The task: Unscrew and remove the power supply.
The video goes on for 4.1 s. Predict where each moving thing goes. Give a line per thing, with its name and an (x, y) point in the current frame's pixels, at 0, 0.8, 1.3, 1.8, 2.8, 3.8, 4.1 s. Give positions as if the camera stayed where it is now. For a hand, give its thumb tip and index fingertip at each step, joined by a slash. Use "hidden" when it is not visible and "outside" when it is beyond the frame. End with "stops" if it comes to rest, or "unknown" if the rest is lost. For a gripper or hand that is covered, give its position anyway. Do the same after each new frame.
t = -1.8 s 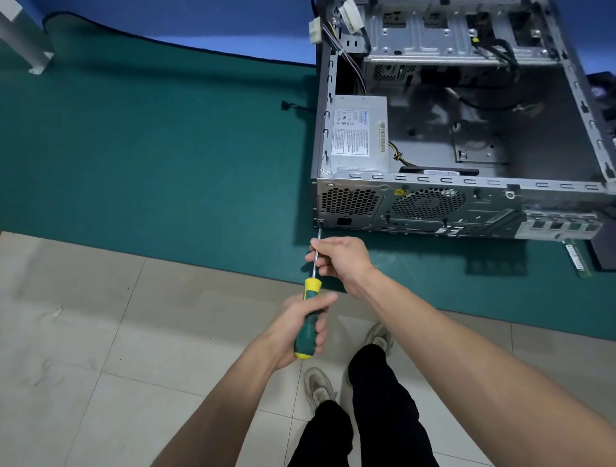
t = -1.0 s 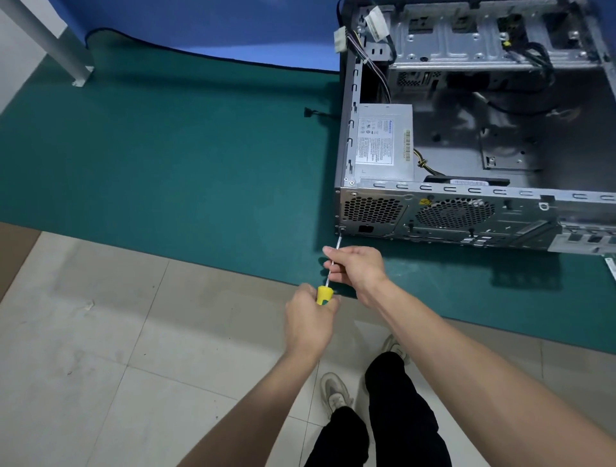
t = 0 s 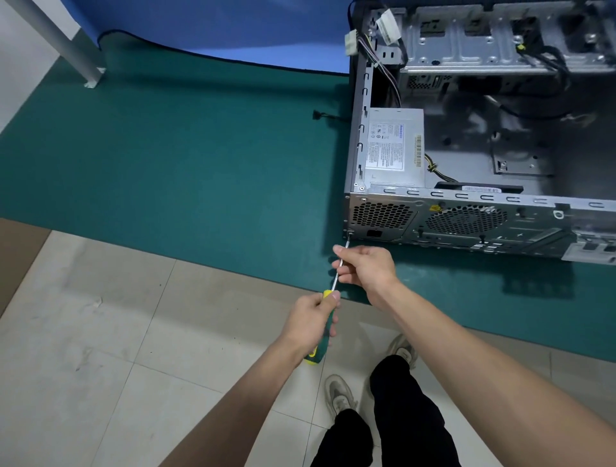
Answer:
green and yellow screwdriver: (326, 306) (336, 306) (339, 309) (340, 310) (339, 311) (348, 257) (475, 171)
left hand: (340, 292)/(337, 306) (344, 292)/(350, 309) (358, 294)/(346, 302) (360, 299)/(343, 302) (341, 289)/(355, 311) (371, 257)/(359, 270) (503, 176)/(496, 197)
right hand: (332, 247)/(336, 255) (346, 236)/(345, 239) (346, 234)/(345, 238) (345, 235)/(345, 238) (344, 236)/(345, 240) (385, 239)/(392, 262) (575, 190)/(556, 202)

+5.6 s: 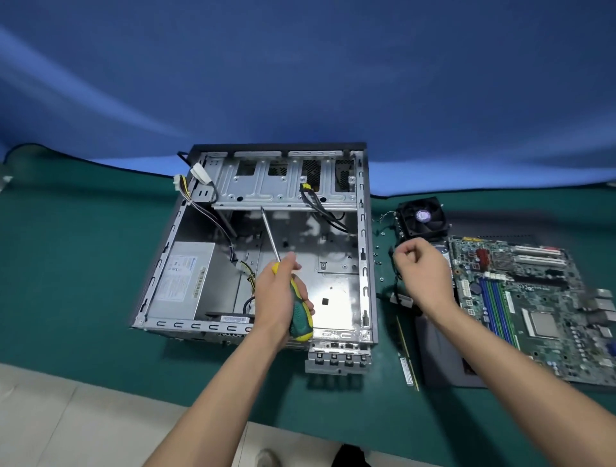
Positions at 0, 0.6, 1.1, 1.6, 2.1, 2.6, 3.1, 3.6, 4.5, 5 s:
green and yellow screwdriver: (284, 276) (184, 354) (135, 445) (128, 437) (120, 434) (96, 437) (107, 428) (92, 430) (99, 432) (93, 435)
left hand: (291, 255)/(300, 270) (190, 319)/(201, 332) (148, 358)/(148, 360) (145, 350)/(155, 337) (147, 346)/(157, 335) (143, 345)/(148, 351) (134, 370)/(133, 385) (135, 368)/(129, 384) (139, 364)/(135, 383) (135, 358)/(137, 380)
right hand: (398, 252)/(393, 253) (172, 360)/(184, 389) (131, 438)/outside (129, 427)/(114, 462) (126, 423)/(96, 460) (110, 419)/(69, 454) (103, 415)/(89, 454) (75, 424)/(78, 451) (81, 422)/(71, 445) (88, 432)/(66, 453)

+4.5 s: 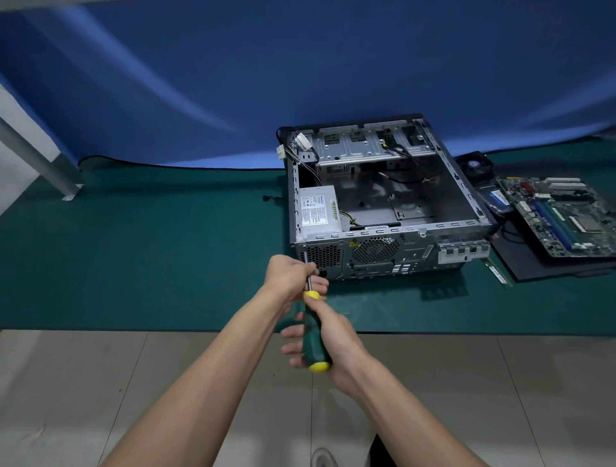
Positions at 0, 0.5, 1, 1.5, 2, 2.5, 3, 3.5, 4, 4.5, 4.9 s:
green and yellow screwdriver: (312, 304) (307, 307) (308, 310) (313, 310) (312, 312) (310, 309) (332, 306) (377, 277) (497, 161) (524, 160) (467, 188)
left hand: (313, 266)/(318, 277) (309, 262)/(320, 273) (313, 266)/(318, 277) (314, 269)/(315, 275) (310, 267)/(322, 275) (306, 262)/(320, 268) (309, 248)/(312, 253) (313, 243)/(317, 245) (457, 177)/(449, 181) (475, 159)/(475, 167) (454, 162)/(462, 176)
right hand: (297, 297)/(288, 320) (301, 307)/(290, 323) (297, 307)/(299, 323) (297, 305)/(304, 323) (297, 307)/(290, 323) (297, 305)/(289, 325) (319, 306)/(322, 321) (375, 285)/(381, 293) (459, 174)/(461, 182) (497, 167)/(502, 170) (458, 192)/(461, 197)

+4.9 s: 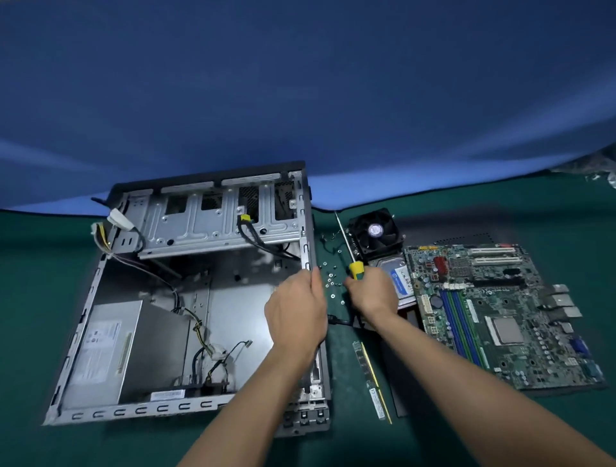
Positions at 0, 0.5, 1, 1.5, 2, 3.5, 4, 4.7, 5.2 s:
green and yellow screwdriver: (357, 272) (342, 268) (348, 326) (351, 330) stops
gray power supply unit: (120, 353) (120, 353) (120, 353) (120, 353) (120, 353) (110, 321) (122, 315) (127, 316) (162, 314)
left hand: (311, 266)/(310, 299) (312, 268)/(310, 295) (311, 269)/(309, 299) (315, 275)/(308, 305) (145, 404)/(160, 378) (117, 360)/(121, 309) (79, 327)/(71, 290) (83, 329)/(75, 290) (92, 331)/(104, 299)
right hand: (345, 276)/(348, 286) (341, 276)/(345, 283) (339, 315)/(354, 327) (348, 315)/(359, 334) (145, 396)/(152, 385) (151, 359)/(176, 360) (102, 303)/(136, 273) (117, 302)/(138, 268) (133, 301)/(183, 267)

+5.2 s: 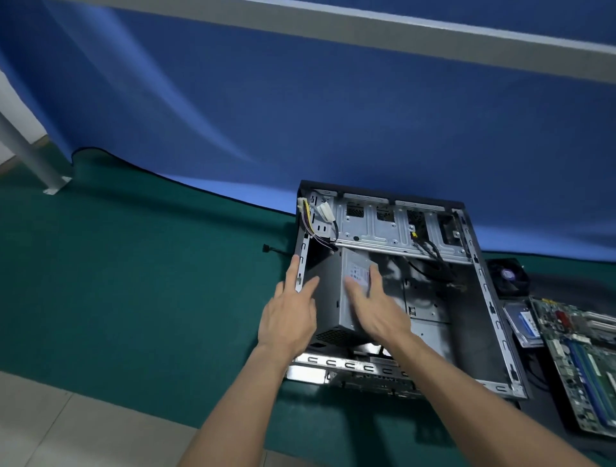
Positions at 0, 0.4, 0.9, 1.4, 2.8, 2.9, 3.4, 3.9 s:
gray power supply unit: (345, 297) (349, 294) (403, 287) (466, 280) outside outside outside outside
left hand: (313, 293)/(318, 269) (296, 301)/(305, 256) (313, 289)/(306, 258) (358, 267)/(369, 239) outside outside outside/(602, 309) (611, 322)/(612, 315)
right hand: (347, 277)/(374, 261) (333, 280)/(360, 257) (390, 271)/(373, 225) (492, 260)/(441, 206) outside outside outside outside

